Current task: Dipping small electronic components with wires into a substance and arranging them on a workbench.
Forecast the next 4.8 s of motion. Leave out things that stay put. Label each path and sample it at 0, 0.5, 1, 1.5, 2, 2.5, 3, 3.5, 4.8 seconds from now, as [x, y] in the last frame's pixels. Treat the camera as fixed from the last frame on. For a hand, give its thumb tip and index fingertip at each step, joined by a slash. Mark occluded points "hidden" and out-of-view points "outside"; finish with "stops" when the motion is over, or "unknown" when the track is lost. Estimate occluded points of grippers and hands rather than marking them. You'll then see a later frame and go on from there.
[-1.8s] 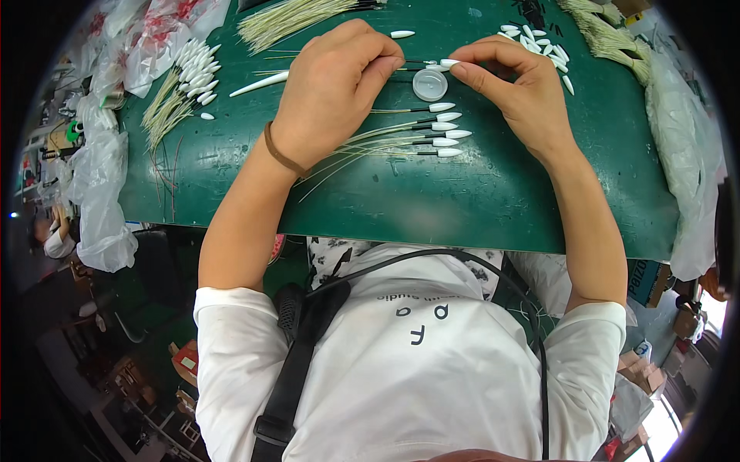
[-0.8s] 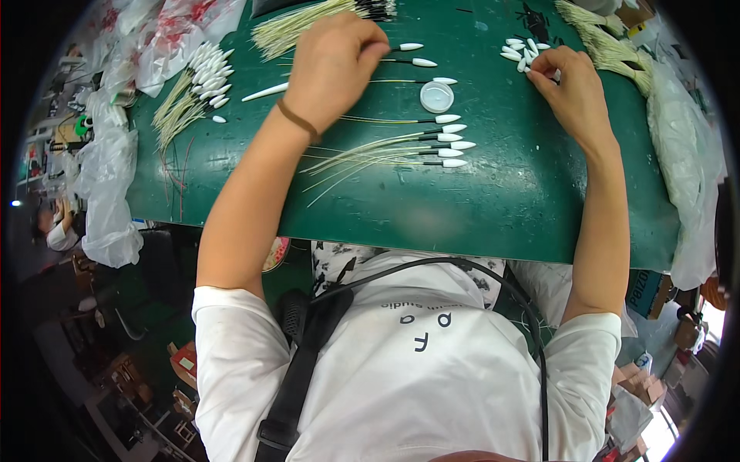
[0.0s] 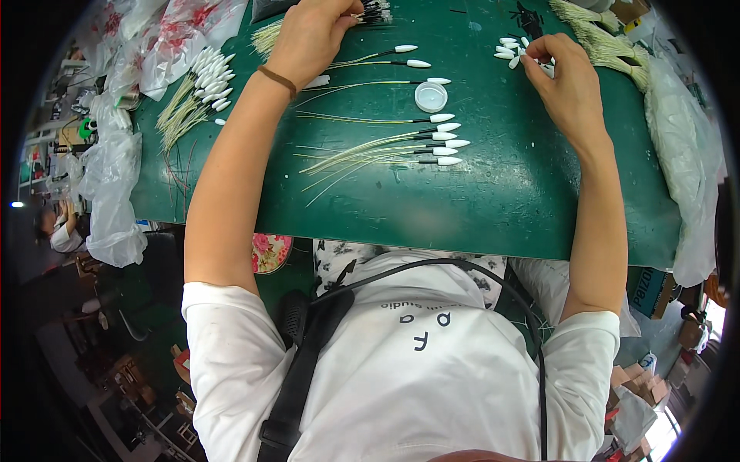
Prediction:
white tapered foam tip: [524, 58] [519, 53] [500, 48] [447, 76] [442, 78] [427, 63] [427, 71] stops
thin stem with black sleeve: [361, 15] [416, 80] [415, 81] [415, 74] [427, 78] [396, 62] [365, 73] stops
white tapered foam tip: hidden hidden hidden hidden hidden hidden [515, 65] [520, 46] [510, 43]
left hand: [351, 17]/[354, 13] [396, 75]/[408, 69] [396, 83]/[402, 80] [399, 78]/[399, 75] [413, 81]/[412, 77] [395, 67]/[394, 62] [333, 28]/[332, 20] [361, 21]/[358, 18] [391, 89]/[413, 80]
right hand: [527, 57]/[535, 54] [524, 56]/[529, 48] [503, 57]/[503, 49] [453, 85]/[451, 76] [451, 83]/[446, 75] [492, 57]/[488, 44] [521, 65]/[521, 57] [523, 49]/[527, 44] [513, 50]/[513, 37]

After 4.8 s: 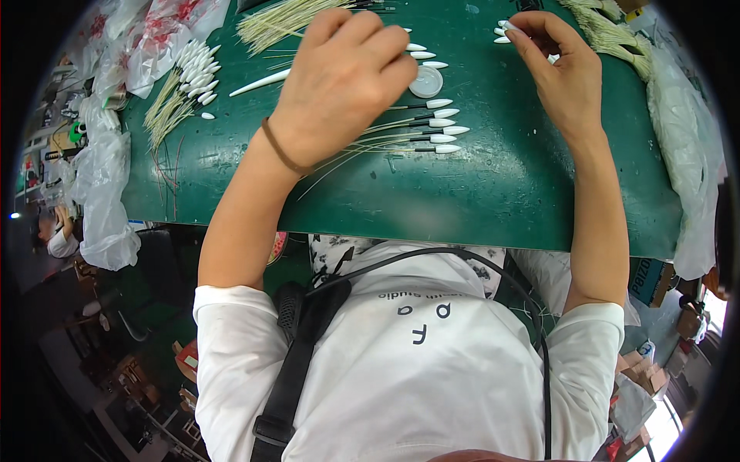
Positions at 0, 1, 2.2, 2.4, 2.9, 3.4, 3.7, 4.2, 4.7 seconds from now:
white tapered foam tip: [509, 25] [437, 68] [411, 48] stops
thin stem with black sleeve: hidden [418, 66] [353, 49] stops
white tapered foam tip: hidden hidden [514, 21] [534, 17] [504, 24] [465, 50] [444, 61] [437, 65] [396, 31]
thin stem with black sleeve: hidden hidden outside [387, 4] [393, 29] [399, 57] [405, 59] [415, 64] [370, 35]
left hand: [382, 74]/[406, 64] [407, 69]/[402, 67] outside [402, 2]/outside [386, 78]/[410, 67] [381, 64]/[385, 54] [385, 64]/[385, 56] [395, 69]/[395, 62] [375, 40]/[375, 32]
right hand: [512, 33]/[512, 20] [444, 77]/[445, 65] [518, 29]/[516, 17] [525, 23]/[530, 13] [515, 25]/[525, 30] [468, 59]/[465, 46] [449, 70]/[446, 59] [441, 74]/[439, 65] [468, 39]/[467, 21]

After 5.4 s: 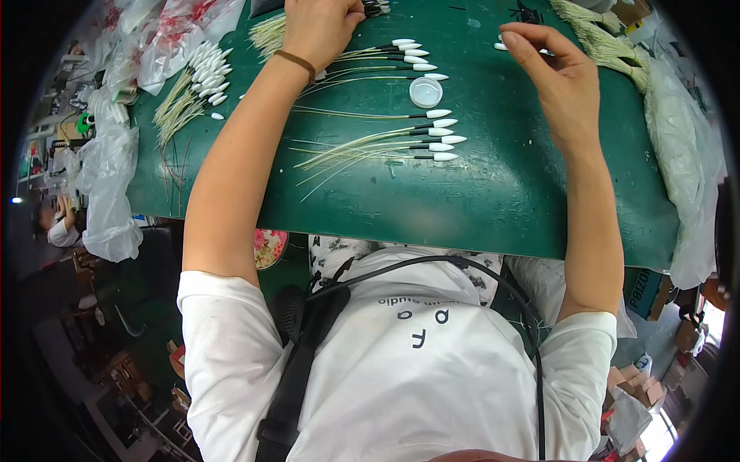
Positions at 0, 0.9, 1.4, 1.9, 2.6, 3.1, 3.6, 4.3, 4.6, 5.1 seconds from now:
white tapered foam tip: [502, 37] [502, 36] [505, 40] [443, 73] [433, 70] hidden hidden hidden hidden hidden
thin stem with black sleeve: [365, 10] [416, 81] [412, 76] [408, 72] [413, 69] hidden hidden hidden hidden hidden
white tapered foam tip: hidden hidden hidden hidden hidden [538, 78] [525, 40] [498, 43] [479, 54] [439, 72]
left hand: [358, 16]/[355, 15] [386, 80]/[405, 72] [384, 81]/[404, 72] [394, 73]/[395, 67] [397, 73]/[394, 66] [367, 37]/[366, 31] [392, 22]/[395, 9] [387, 92]/[408, 79] [384, 75]/[396, 67] [390, 71]/[393, 66]
right hand: [510, 40]/[503, 28] [508, 42]/[513, 40] [502, 47]/[503, 36] [447, 81]/[445, 72] [460, 69]/[462, 50] [543, 79]/[542, 70] [528, 48]/[533, 44] [504, 47]/[511, 48] [483, 60]/[480, 45] [447, 78]/[443, 68]

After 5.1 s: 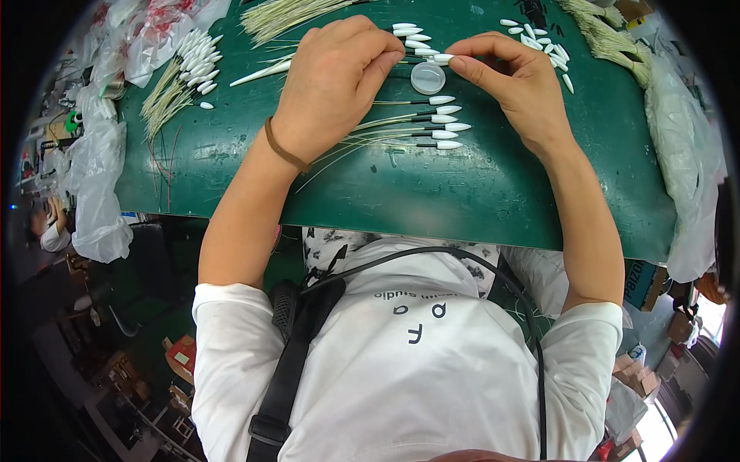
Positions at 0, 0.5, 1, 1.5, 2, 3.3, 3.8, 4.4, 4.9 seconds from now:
white tapered foam tip: [443, 58] [443, 58] [404, 34] hidden hidden hidden hidden hidden hidden
thin stem with black sleeve: [412, 55] [422, 58] [379, 34] hidden hidden hidden hidden hidden hidden
white tapered foam tip: hidden hidden hidden [530, 53] [539, 20] [526, 23] [454, 58] [442, 60] [407, 33]
thin stem with black sleeve: hidden hidden hidden hidden outside hidden [406, 58] [421, 59] [379, 36]
left hand: [392, 55]/[395, 50] [408, 61]/[407, 57] [376, 36]/[374, 29] [344, 3]/[339, 1] [348, 2]/outside [389, 75]/[412, 64] [387, 56]/[388, 53] [405, 58]/[404, 53] [387, 41]/[382, 35]
right hand: [451, 65]/[447, 54] [450, 64]/[447, 49] [544, 40]/[546, 35] [534, 54]/[532, 46] [543, 25]/[542, 12] [530, 28]/[528, 18] [456, 68]/[453, 54] [447, 70]/[443, 61] [492, 36]/[488, 19]

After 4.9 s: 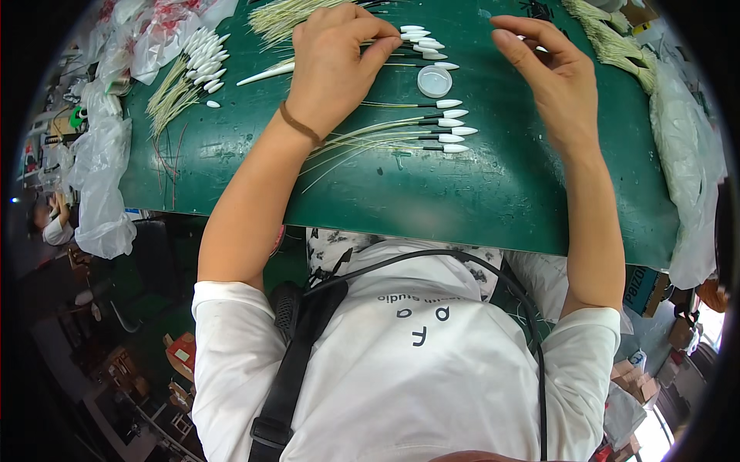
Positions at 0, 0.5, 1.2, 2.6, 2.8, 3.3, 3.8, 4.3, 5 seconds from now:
white tapered foam tip: hidden [545, 57] [538, 28] [451, 61] [450, 62] [440, 41] hidden hidden hidden
thin stem with black sleeve: hidden hidden [416, 46] [422, 57] [430, 60] [410, 39] hidden hidden hidden
left hand: [394, 43]/[390, 37] [349, 13]/[345, 6] [393, 43]/[407, 36] [402, 60]/[403, 51] [411, 64]/[410, 56] [398, 48]/[399, 37] [365, 32]/[363, 23] [351, 6]/[346, 6] [354, 3]/[350, 2]
right hand: [499, 40]/[495, 23] [549, 60]/[553, 56] [539, 36]/[544, 28] [455, 69]/[454, 60] [453, 70]/[453, 64] [472, 50]/[470, 30] [546, 47]/[548, 39] [520, 45]/[523, 39] [523, 37]/[528, 31]

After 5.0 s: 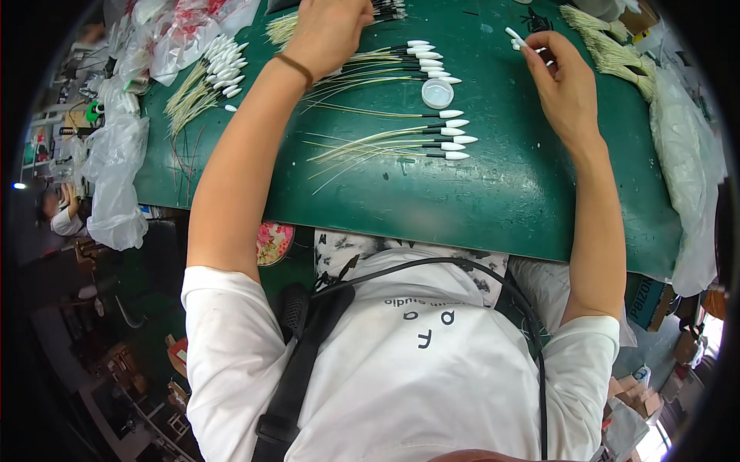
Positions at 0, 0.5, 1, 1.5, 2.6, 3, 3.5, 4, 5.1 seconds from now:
white tapered foam tip: [517, 43] [510, 42] [485, 60] [458, 77] [422, 50] hidden hidden hidden hidden
thin stem with black sleeve: [375, 16] [396, 46] [421, 87] [421, 73] [396, 54] hidden hidden hidden hidden
white tapered foam tip: hidden hidden hidden hidden [523, 49] [516, 50] [520, 42] [511, 42] [453, 77]
thin stem with black sleeve: hidden hidden hidden hidden hidden hidden [388, 12] hidden [424, 75]
left hand: [367, 18]/[364, 17] [400, 87]/[422, 79] [396, 82]/[410, 77] [400, 73]/[402, 68] [390, 56]/[392, 48] [359, 25]/[357, 19] [378, 25]/[375, 18] [402, 94]/[422, 84] [408, 77]/[410, 71]
right hand: [524, 51]/[529, 46] [515, 52]/[515, 42] [489, 70]/[489, 61] [460, 86]/[462, 78] [539, 46]/[537, 31] [524, 54]/[524, 46] [525, 46]/[527, 43] [516, 49]/[516, 39] [459, 86]/[459, 77]

